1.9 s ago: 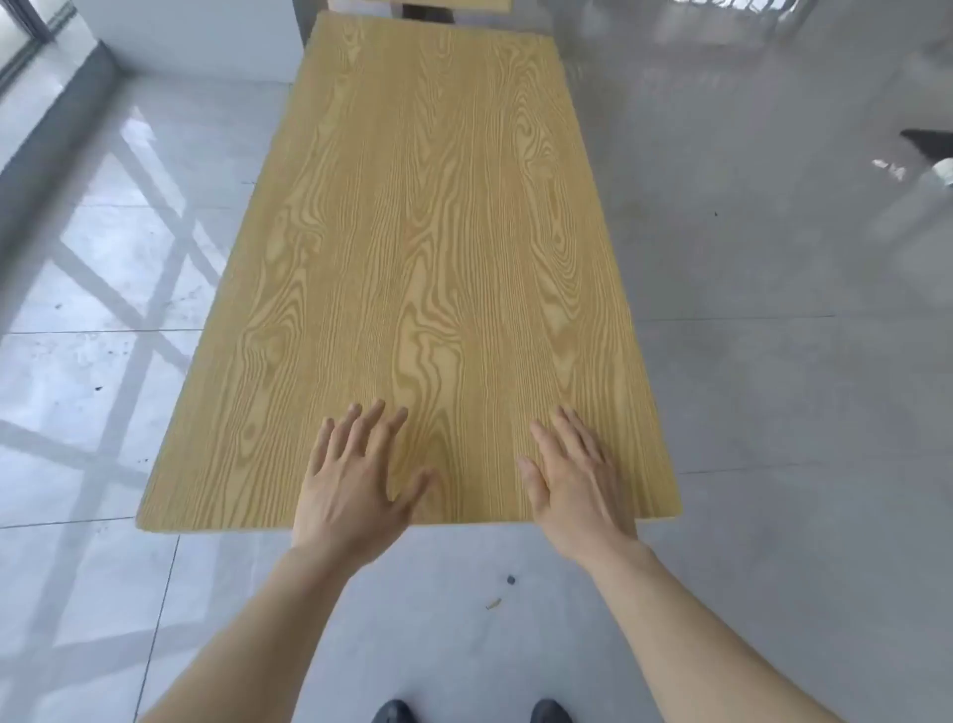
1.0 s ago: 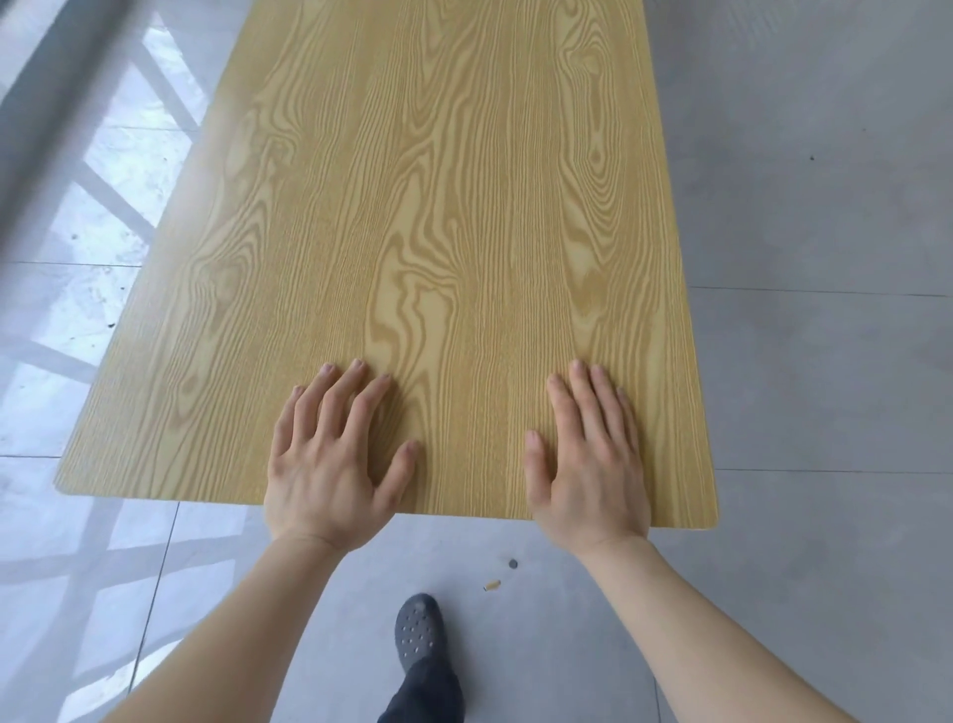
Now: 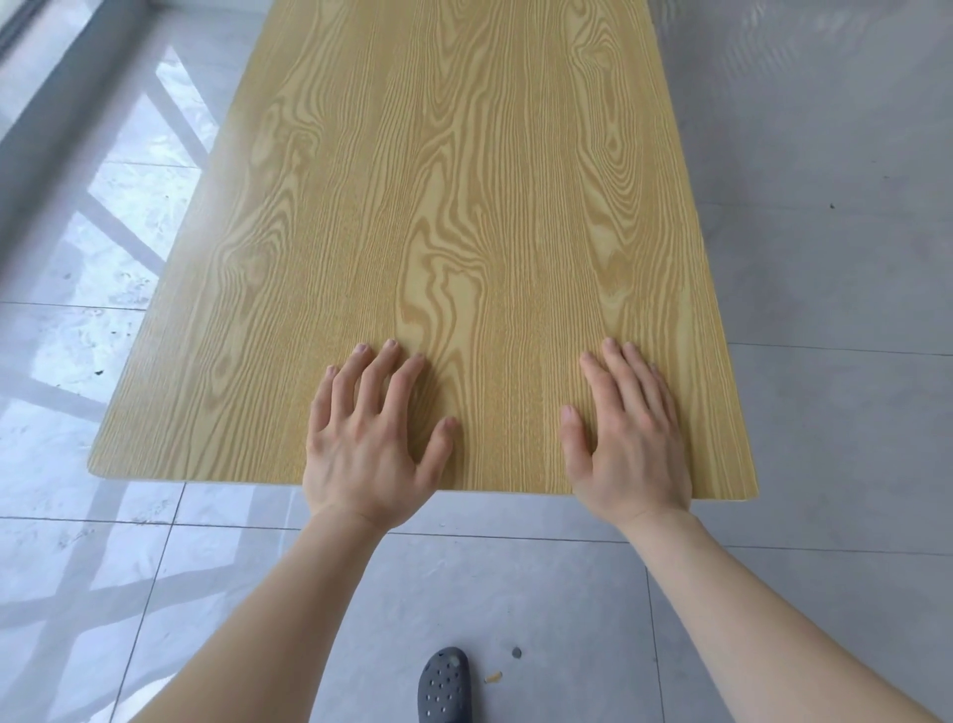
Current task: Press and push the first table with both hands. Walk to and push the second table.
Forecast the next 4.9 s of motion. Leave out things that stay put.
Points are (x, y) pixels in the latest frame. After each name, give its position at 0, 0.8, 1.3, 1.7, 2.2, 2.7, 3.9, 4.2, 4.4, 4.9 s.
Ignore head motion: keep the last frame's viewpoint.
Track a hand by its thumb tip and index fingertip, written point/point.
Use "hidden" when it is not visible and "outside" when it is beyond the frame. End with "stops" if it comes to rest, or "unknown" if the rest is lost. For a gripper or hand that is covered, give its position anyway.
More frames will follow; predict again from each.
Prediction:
light wood-grain rectangular table: (451, 171) (330, 205) stops
left hand: (442, 418)/(410, 363) (740, 278)/(681, 261) outside outside outside outside outside outside outside outside
right hand: (575, 404)/(594, 356) (875, 332)/(849, 304) outside outside outside outside outside outside outside outside

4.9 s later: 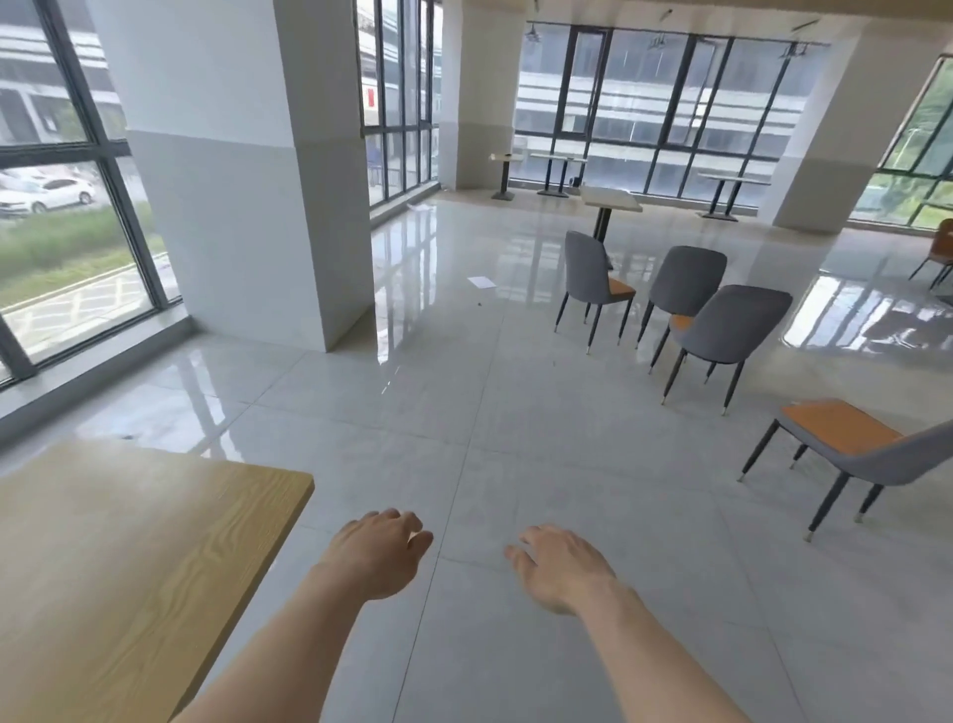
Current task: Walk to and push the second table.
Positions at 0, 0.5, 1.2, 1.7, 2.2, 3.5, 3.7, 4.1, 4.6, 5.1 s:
light wood-grain rectangular table: (119, 581) (119, 581) (119, 581) (119, 581) (119, 581) outside outside outside outside outside
left hand: (428, 529)/(422, 520) (379, 351)/(372, 358) (158, 324)/(145, 338) (150, 411)/(120, 438) (204, 466)/(190, 499) (151, 584)/(129, 625) (125, 618)/(97, 666) (114, 635)/(85, 685) (117, 631)/(81, 688) (117, 531)/(110, 575)
right hand: (508, 547)/(525, 542) (438, 350)/(449, 355) (210, 303)/(209, 308) (127, 377)/(103, 393) (159, 458)/(124, 479) (100, 570)/(48, 597) (73, 601)/(15, 633) (62, 615)/(1, 649) (64, 612)/(4, 649) (80, 509)/(53, 540)

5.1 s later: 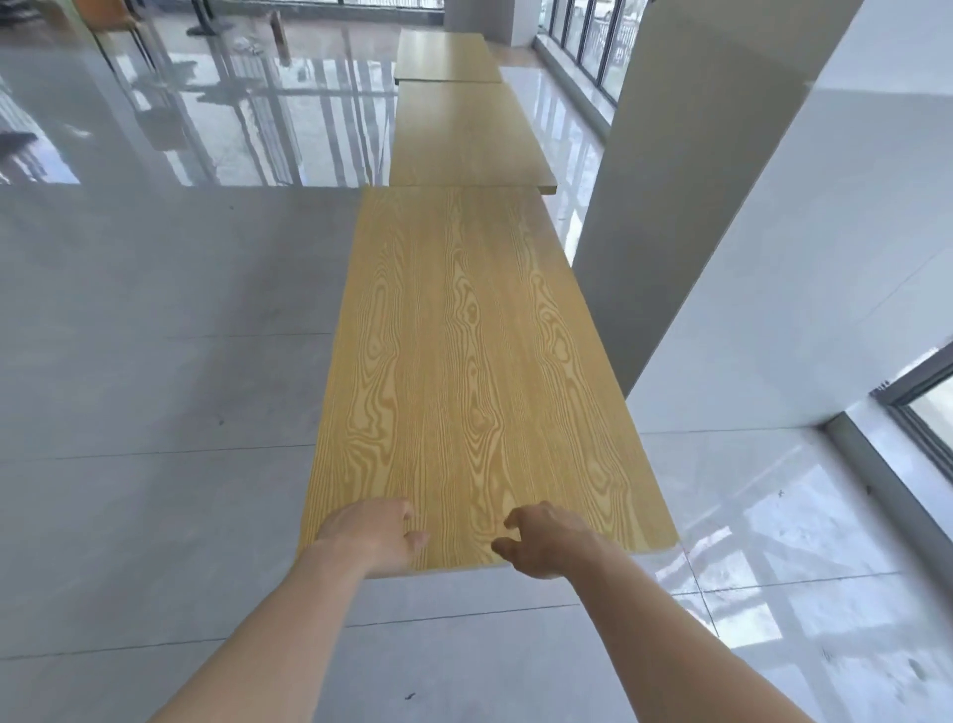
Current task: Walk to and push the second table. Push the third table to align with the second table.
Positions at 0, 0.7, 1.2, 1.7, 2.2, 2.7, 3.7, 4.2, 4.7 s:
light wood-grain rectangular table: (469, 343) (469, 343) (469, 343) (469, 343) (469, 343) (469, 343) (495, 360) (509, 354) (511, 364)
left hand: (425, 530)/(413, 507) (159, 476)/(161, 465) outside (31, 206)/(37, 211) (214, 122)/(222, 127) (362, 126)/(377, 129) (392, 206)/(411, 204) (407, 206)/(426, 204) (421, 206)/(439, 205)
right hand: (496, 540)/(511, 520) (252, 447)/(284, 425) outside/(10, 358) (90, 208)/(122, 212) (249, 136)/(272, 142) (369, 151)/(388, 163) (389, 217)/(407, 223) (403, 219)/(421, 224) (416, 219)/(433, 225)

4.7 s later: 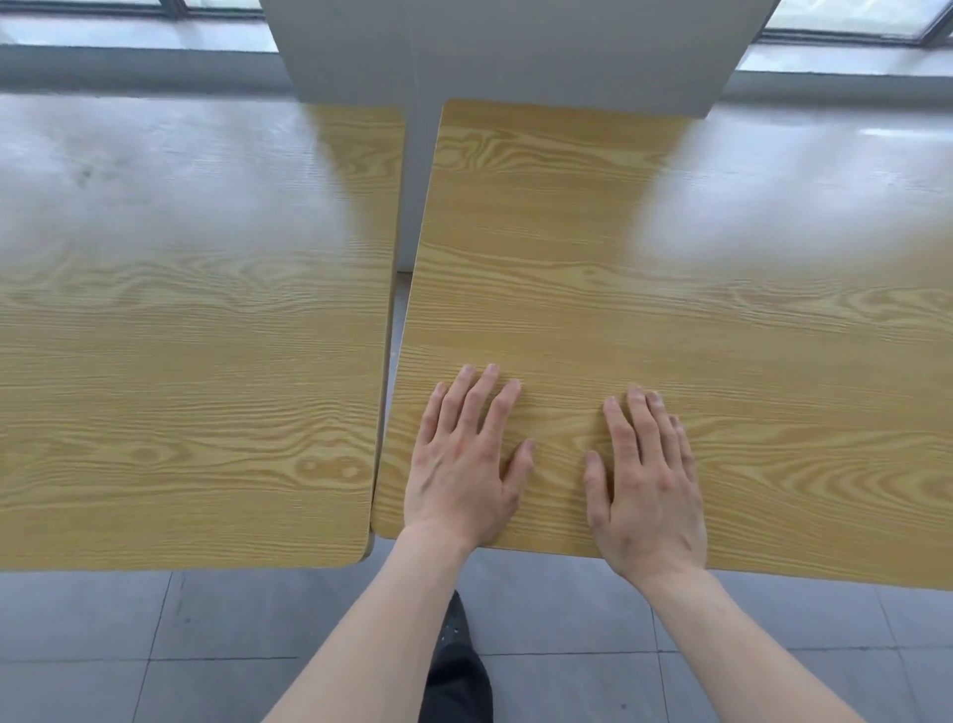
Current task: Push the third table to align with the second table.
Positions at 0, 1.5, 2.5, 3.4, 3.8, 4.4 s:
light wood-grain rectangular table: (722, 335) (678, 304) (644, 309) (689, 335) (671, 329) (673, 326)
left hand: (527, 439)/(510, 385) (549, 112)/(518, 125) (505, 130)/(479, 125) (515, 455)/(486, 394) (512, 438)/(484, 379) (514, 428)/(488, 370)
right hand: (596, 456)/(615, 407) (588, 111)/(627, 140) (566, 127)/(596, 133) (552, 450)/(576, 394) (546, 432)/(575, 377) (547, 425)/(575, 371)

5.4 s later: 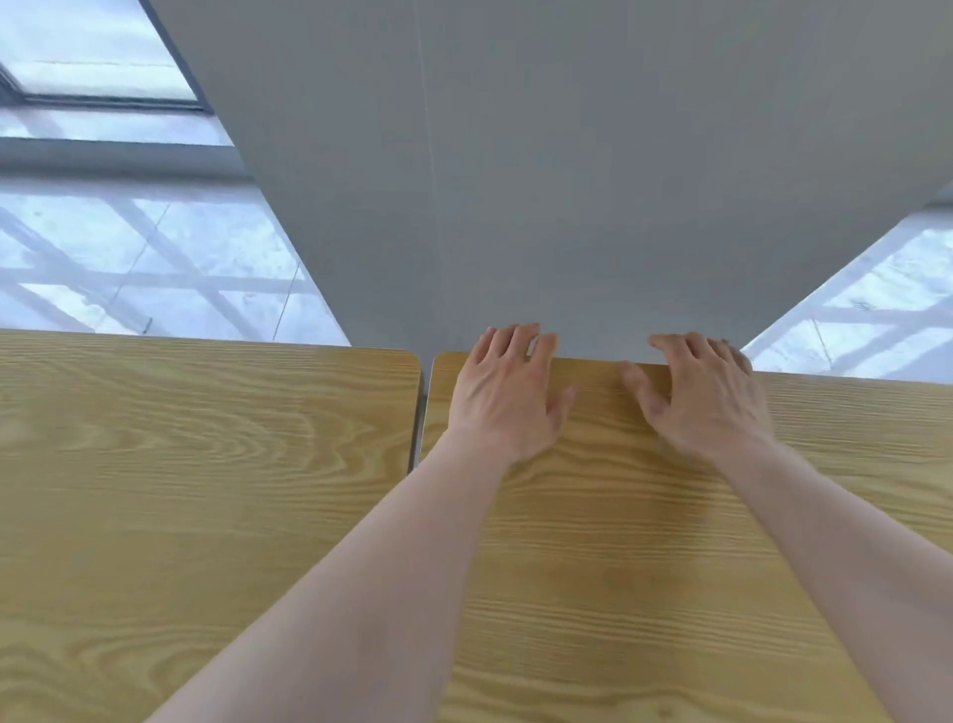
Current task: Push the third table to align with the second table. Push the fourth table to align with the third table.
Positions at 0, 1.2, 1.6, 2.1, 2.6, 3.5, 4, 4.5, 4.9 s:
light wood-grain rectangular table: (730, 544) (720, 559) (789, 619) (789, 619) hidden hidden hidden hidden hidden
left hand: (574, 384)/(549, 333) (534, 401)/(519, 359) (243, 562)/(251, 472) unknown
right hand: (626, 367)/(654, 351) (603, 392)/(636, 361) (482, 551)/(519, 487) outside unknown

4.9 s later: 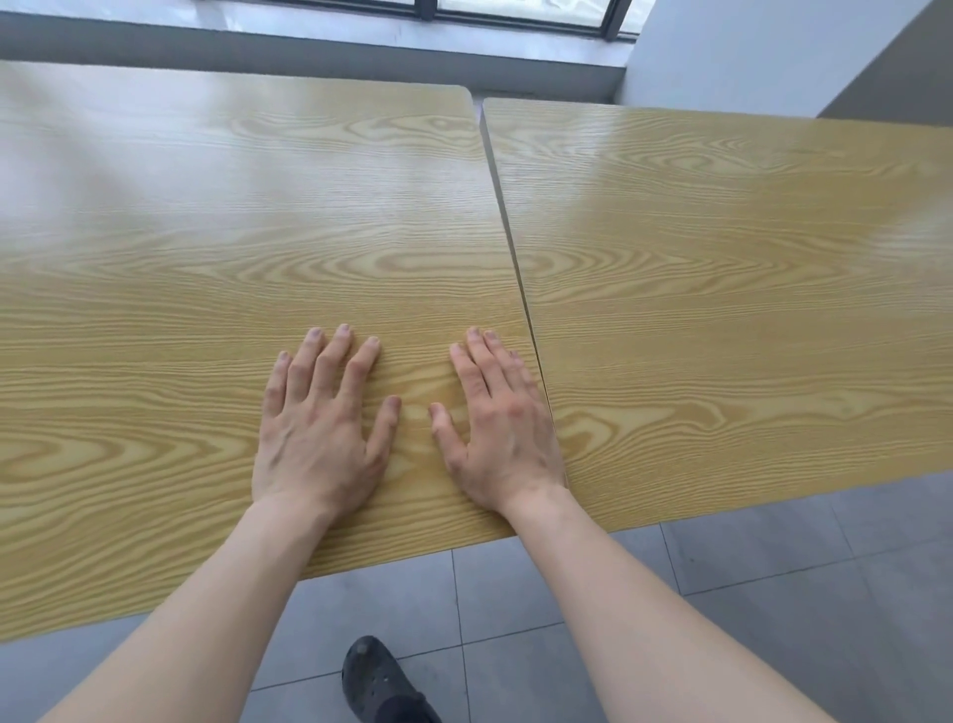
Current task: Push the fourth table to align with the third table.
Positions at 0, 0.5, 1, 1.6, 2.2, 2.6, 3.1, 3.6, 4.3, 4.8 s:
light wood-grain rectangular table: (164, 306) (155, 351) (155, 351) (278, 162) (275, 166) (282, 169) (170, 361) (170, 361) (179, 297) outside
left hand: (392, 398)/(370, 343) (378, 296)/(361, 305) (374, 76)/(351, 67) (375, 74)/(351, 117) (390, 88)/(363, 126) (388, 89)/(362, 126) (384, 91)/(365, 82) (401, 369)/(375, 330) (396, 410)/(371, 354) (356, 408)/(345, 388)
right hand: (437, 402)/(460, 344) (450, 303)/(456, 288) (421, 103)/(430, 102) (388, 84)/(410, 112) (401, 91)/(422, 118) (403, 93)/(424, 120) (416, 123)/(423, 102) (476, 390)/(485, 342) (486, 413)/(489, 355) (514, 435)/(521, 389)

